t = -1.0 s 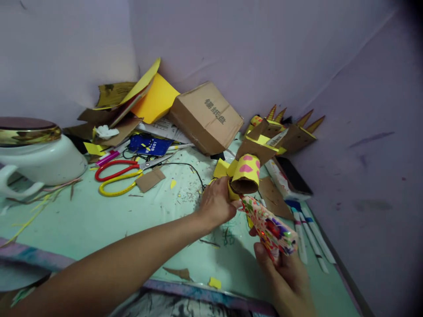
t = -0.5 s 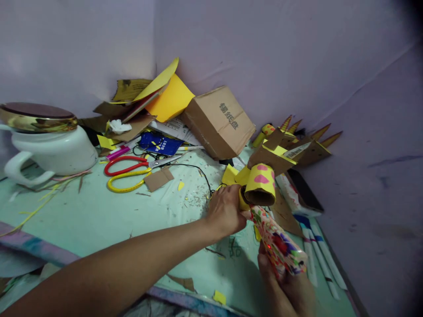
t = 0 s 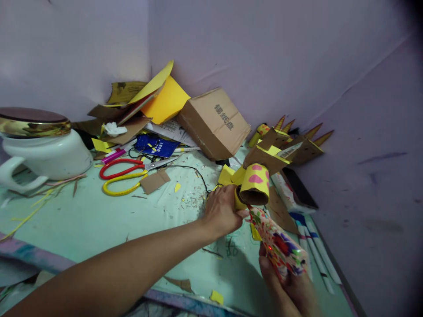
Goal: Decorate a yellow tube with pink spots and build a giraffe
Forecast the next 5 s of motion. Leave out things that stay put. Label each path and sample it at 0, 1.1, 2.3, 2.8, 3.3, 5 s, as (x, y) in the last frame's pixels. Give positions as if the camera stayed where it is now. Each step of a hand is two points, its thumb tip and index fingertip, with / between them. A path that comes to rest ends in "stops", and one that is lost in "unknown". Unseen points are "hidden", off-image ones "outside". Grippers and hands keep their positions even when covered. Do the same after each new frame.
yellow cardboard giraffe with pink spots: (258, 175) hidden (253, 179) (251, 187) (244, 186) (246, 183)
floral patterned hot glue gun: (278, 240) (275, 193) hidden hidden hidden hidden
right hand: (262, 254)/(265, 239) (271, 183)/(276, 161) unknown

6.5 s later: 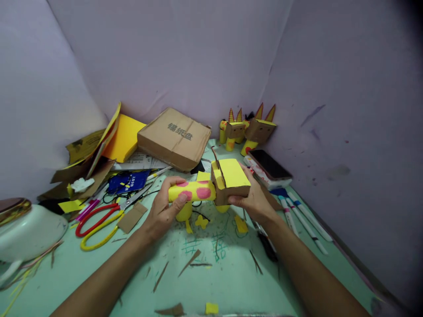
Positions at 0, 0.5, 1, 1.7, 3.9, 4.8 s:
left hand: (186, 192)/(185, 183) (185, 192)/(183, 181) (184, 193)/(183, 182) (183, 193)/(183, 184) (184, 223)/(185, 190) (179, 198)/(180, 189)

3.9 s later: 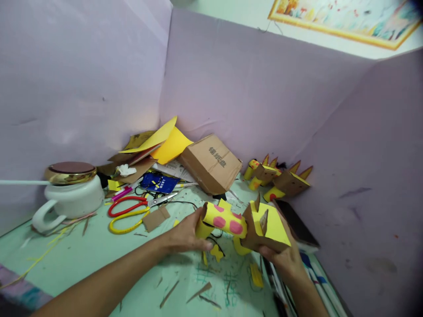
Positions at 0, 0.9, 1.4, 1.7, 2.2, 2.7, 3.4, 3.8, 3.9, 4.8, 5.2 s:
yellow cardboard giraffe with pink spots: (241, 225) (240, 226) (240, 226) (249, 219) (244, 233) (243, 221) (242, 201) (250, 207) (250, 210) (243, 210) (243, 210)
left hand: (216, 246)/(217, 212) (216, 219)/(216, 210) (216, 218)/(215, 210) (204, 202)/(206, 185) (213, 220)/(205, 179) (213, 227)/(214, 181) (224, 196)/(213, 179) (229, 184)/(222, 161) (234, 181)/(226, 164) (234, 187)/(218, 177) (232, 186)/(217, 176)

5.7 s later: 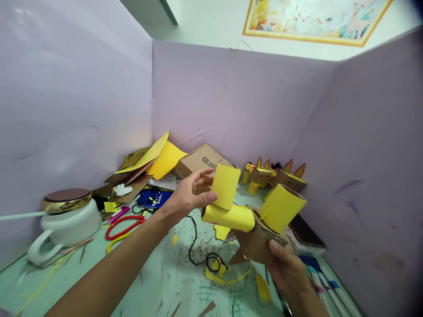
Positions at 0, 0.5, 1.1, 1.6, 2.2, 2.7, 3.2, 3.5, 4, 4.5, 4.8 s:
yellow cardboard giraffe with pink spots: (249, 220) (242, 230) (244, 230) (254, 221) (246, 215) (239, 212) (232, 209) (230, 212) (226, 211) stops
floral patterned hot glue gun: (274, 225) (274, 225) (274, 225) (274, 225) (274, 225) (274, 225) (274, 225) (274, 225) (264, 223) (267, 234) (271, 253)
left hand: (220, 195)/(214, 171) (220, 215)/(222, 192) (221, 219)/(223, 196) (214, 218)/(224, 181) (225, 227)/(221, 195) (222, 215)/(215, 196) (215, 212)/(207, 196) (216, 213)/(206, 196) (213, 211)/(205, 196) (211, 210)/(203, 196) (216, 216)/(207, 201)
right hand: (269, 240)/(260, 212) (266, 245)/(258, 217) (266, 244)/(261, 217) (273, 236)/(261, 210) (267, 230)/(256, 206) (258, 227)/(252, 205) (322, 257)/(322, 255) (278, 237)/(281, 245) (257, 227)/(264, 237) unknown

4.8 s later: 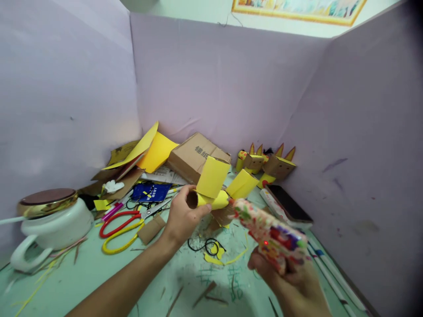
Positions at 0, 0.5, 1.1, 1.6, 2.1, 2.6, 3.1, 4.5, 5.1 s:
floral patterned hot glue gun: (272, 234) (236, 235) (229, 239) (229, 239) (228, 239) (228, 239) (250, 226) hidden (245, 227)
left hand: (212, 204)/(203, 190) (220, 212)/(208, 195) (216, 216)/(211, 199) (215, 218)/(210, 198) (217, 217)/(210, 199) (220, 214)/(209, 197) (215, 206)/(206, 192) (218, 212)/(210, 196) (218, 213)/(209, 195)
right hand: (254, 252)/(253, 251) (237, 248)/(233, 221) (242, 246)/(234, 221) (245, 245)/(235, 217) (245, 245)/(236, 219) (245, 245)/(235, 220) (252, 243)/(247, 220) unknown

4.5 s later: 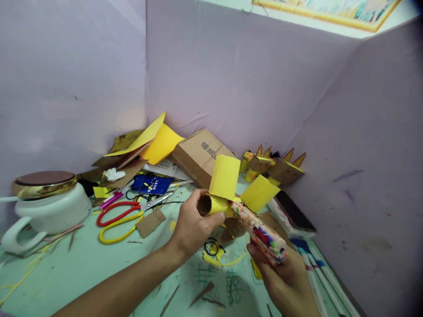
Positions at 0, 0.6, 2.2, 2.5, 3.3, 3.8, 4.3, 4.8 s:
yellow cardboard giraffe with pink spots: (233, 199) (234, 199) (232, 196) (234, 193) (243, 210) (233, 203) (230, 204) (235, 205)
floral patterned hot glue gun: hidden (259, 234) (302, 222) (277, 199) hidden hidden hidden hidden
left hand: (225, 212)/(216, 195) (225, 213)/(216, 194) (221, 205)/(208, 188) (222, 203)/(206, 184) (230, 221)/(219, 199) (224, 220)/(215, 198) (226, 224)/(214, 194) (227, 224)/(216, 191)

